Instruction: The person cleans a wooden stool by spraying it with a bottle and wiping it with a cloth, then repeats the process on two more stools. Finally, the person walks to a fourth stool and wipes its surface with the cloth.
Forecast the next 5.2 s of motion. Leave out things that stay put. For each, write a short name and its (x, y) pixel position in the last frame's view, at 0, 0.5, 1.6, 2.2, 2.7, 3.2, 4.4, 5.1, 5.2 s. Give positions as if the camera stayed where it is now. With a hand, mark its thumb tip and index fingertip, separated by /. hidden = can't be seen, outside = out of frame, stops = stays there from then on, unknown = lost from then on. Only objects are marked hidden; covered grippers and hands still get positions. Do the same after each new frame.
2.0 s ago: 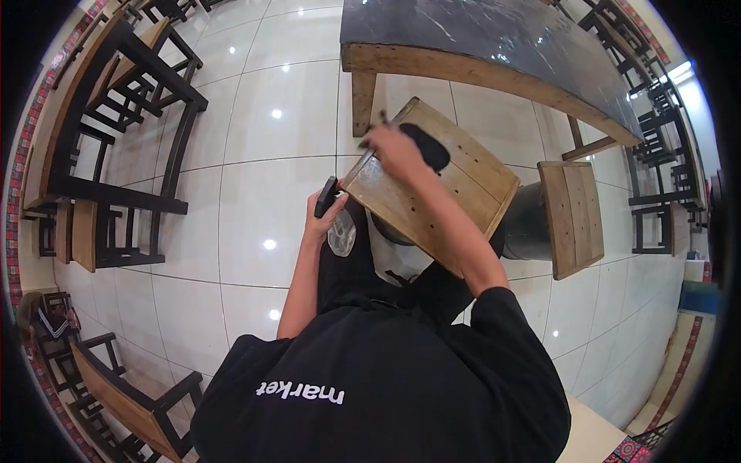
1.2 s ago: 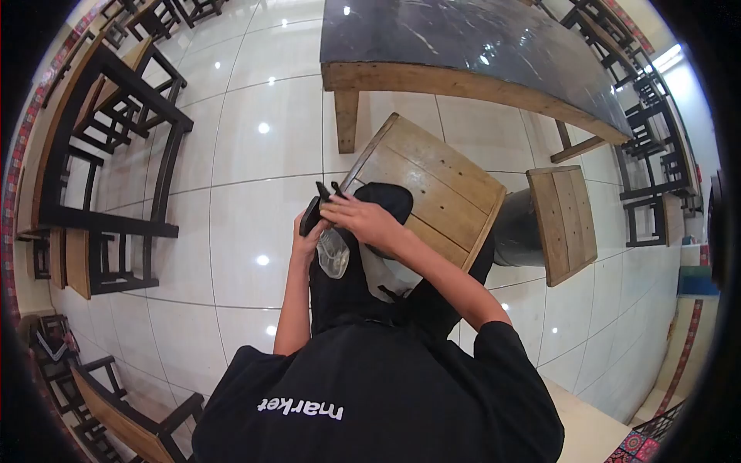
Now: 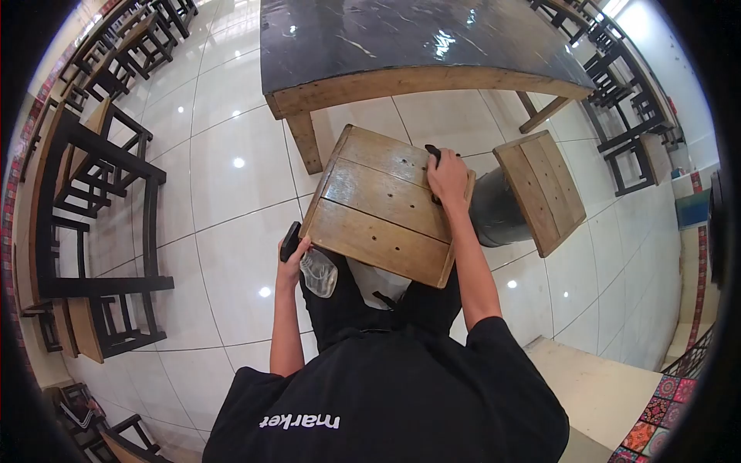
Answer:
clear spray bottle with black trigger head: (310, 264) (316, 266) (321, 268) (326, 270) (327, 263) (337, 266) stops
black and olive cleaning cloth: (435, 164) (390, 140) (449, 231) (452, 192) (461, 220) (462, 231) (457, 224) (452, 245) (443, 242)
left hand: (310, 237)/(309, 239) (314, 240)/(313, 241) (313, 239)/(312, 231) (319, 239)/(317, 237) (318, 230)/(314, 221) (328, 232)/(325, 231) (327, 235)/(323, 228) (336, 236)/(333, 236) (336, 235)/(332, 234)
right hand: (433, 156)/(440, 154) (367, 137)/(365, 128) (467, 225)/(467, 218) (466, 172)/(469, 161) (472, 187)/(486, 172) (476, 233)/(479, 220) (467, 198)/(468, 184) (451, 264)/(457, 240) (443, 260)/(440, 234)

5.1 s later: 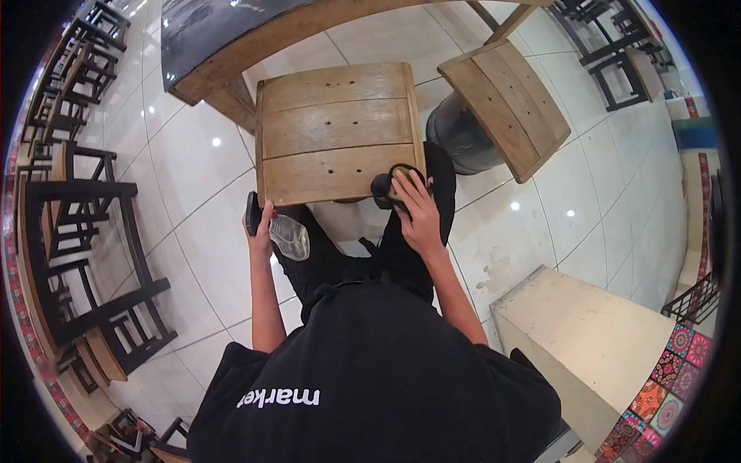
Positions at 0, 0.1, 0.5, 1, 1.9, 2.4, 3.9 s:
clear spray bottle with black trigger head: (282, 231) (281, 233) (273, 234) (269, 234) (266, 233) (274, 234) (245, 233)
black and olive cleaning cloth: (394, 186) (383, 184) (317, 192) (281, 151) (313, 200) (385, 196) (408, 196)
wooden-top stool with gray barrel base: (338, 133) (338, 133) (338, 133) (338, 133) (338, 133) (338, 133) (316, 145)
left hand: (271, 203)/(270, 202) (269, 202)/(268, 201) (260, 213)/(260, 203) (255, 207)/(258, 203) (253, 201)/(256, 196) (254, 201)/(260, 202) (240, 196)/(243, 195)
right hand: (399, 207)/(398, 180) (389, 205)/(376, 177) (281, 216)/(259, 202) (249, 136)/(241, 120) (321, 216)/(303, 208) (393, 212)/(371, 199) (395, 142)/(398, 137)

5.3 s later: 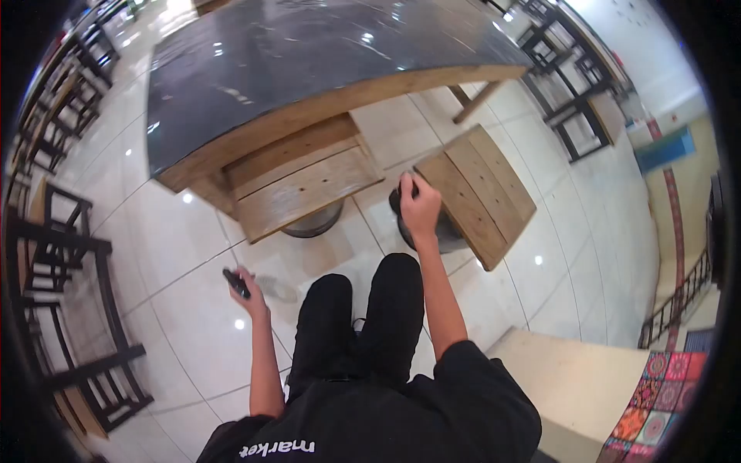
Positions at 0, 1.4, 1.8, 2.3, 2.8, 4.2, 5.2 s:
clear spray bottle with black trigger head: (257, 285) (466, 260) (475, 254) (441, 154) (472, 109) (513, 235) (532, 206)
black and olive cleaning cloth: (403, 194) (536, 179) (529, 188) (514, 220) (485, 252) (555, 173) (575, 166)
wooden-top stool with gray barrel base: (472, 194) (483, 195) (480, 195) (472, 164) (474, 178) (466, 180) (466, 180)
left hand: (242, 268)/(244, 270) (468, 229)/(457, 229) (473, 222)/(462, 223) (454, 150)/(438, 148) (479, 111)/(472, 104) (506, 204)/(505, 217) (532, 181)/(530, 190)
right hand: (408, 177)/(406, 181) (519, 184)/(522, 188) (519, 183)/(525, 192) (516, 183)/(511, 195) (484, 223)/(471, 228) (572, 166)/(552, 155) (585, 155)/(574, 157)

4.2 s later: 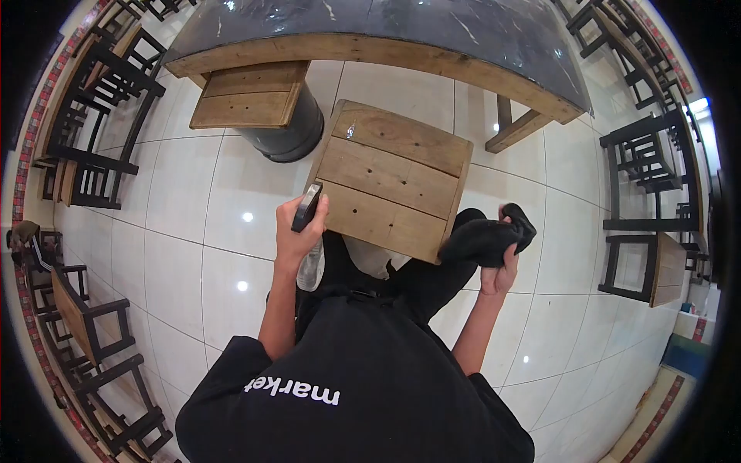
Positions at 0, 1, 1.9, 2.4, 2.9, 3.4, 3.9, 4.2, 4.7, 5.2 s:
clear spray bottle with black trigger head: (309, 237) (367, 229) (296, 241) (321, 231) (358, 230) (368, 232) (282, 254) (284, 250) (337, 253) (351, 259)
black and olive cleaning cloth: (489, 237) (534, 255) (513, 236) (466, 216) (474, 217) (489, 224) (459, 210) (469, 206) (494, 254) (471, 256)
left hand: (325, 198)/(320, 213) (401, 205)/(393, 216) (316, 212)/(313, 227) (343, 214)/(335, 223) (378, 226)/(367, 230) (388, 229)/(379, 231) (303, 233)/(299, 245) (305, 237)/(299, 248) (354, 252)/(347, 252) (369, 262)/(363, 262)
right hand: (520, 246)/(509, 216) (566, 253)/(543, 242) (542, 224)/(520, 221) (478, 210)/(476, 192) (477, 213)/(475, 207) (504, 221)/(496, 213) (472, 207)/(471, 195) (468, 200)/(475, 196) (497, 250)/(504, 244) (488, 260)/(490, 241)

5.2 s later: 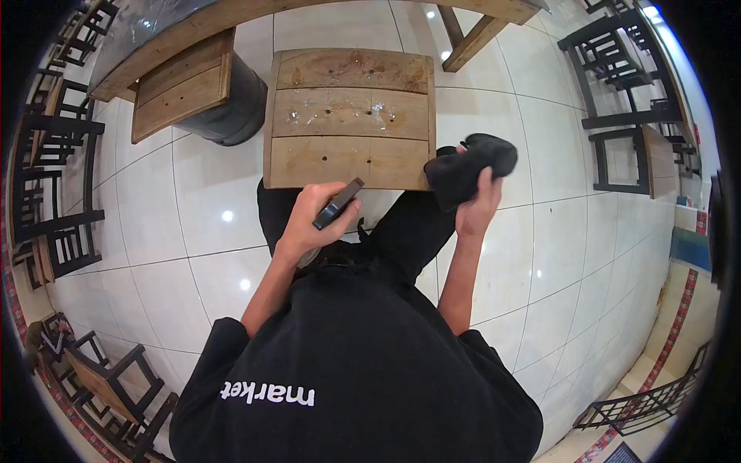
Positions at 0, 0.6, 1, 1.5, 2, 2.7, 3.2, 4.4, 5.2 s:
clear spray bottle with black trigger head: (335, 208) (258, 224) (260, 215) (261, 211) (259, 208) (257, 208) (260, 212) (249, 216) (269, 218)
black and olive cleaning cloth: (469, 168) (308, 168) (380, 155) (303, 149) (367, 104) (398, 65) (358, 51) (269, 70) (277, 86)
left hand: (356, 205)/(350, 208) (254, 181)/(260, 178) (261, 178)/(263, 173) (264, 177)/(265, 171) (265, 176)/(263, 172) (264, 175)/(263, 172) (264, 176)/(262, 172) (227, 189)/(246, 169) (265, 175)/(264, 172)
right hand: (489, 167)/(483, 147) (289, 189)/(272, 170) (384, 178)/(380, 158) (260, 162)/(254, 141) (341, 113)/(340, 92) (396, 73)/(402, 57) (350, 66)/(355, 55) (273, 83)/(260, 68) (275, 90)/(266, 80)

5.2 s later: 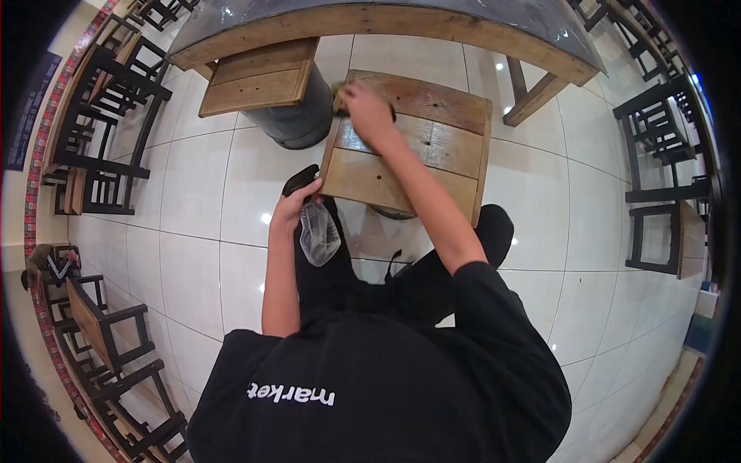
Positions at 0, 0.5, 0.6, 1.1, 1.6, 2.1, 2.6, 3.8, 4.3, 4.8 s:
clear spray bottle with black trigger head: (315, 221) (325, 219) (331, 218) (336, 215) (336, 214) (338, 212) (339, 213) (346, 216) (341, 216) (338, 215)
black and olive cleaning cloth: (351, 102) (371, 73) (371, 71) (348, 67) (451, 71) (467, 137) (466, 134) (413, 147) (435, 100) (472, 81)
right hand: (348, 105)/(342, 93) (365, 72)/(365, 67) (363, 72)/(365, 67) (344, 71)/(341, 65) (450, 72)/(452, 64) (464, 154)/(471, 139) (465, 155)/(468, 140) (372, 139)/(364, 127) (401, 76)/(403, 71) (466, 88)/(466, 85)

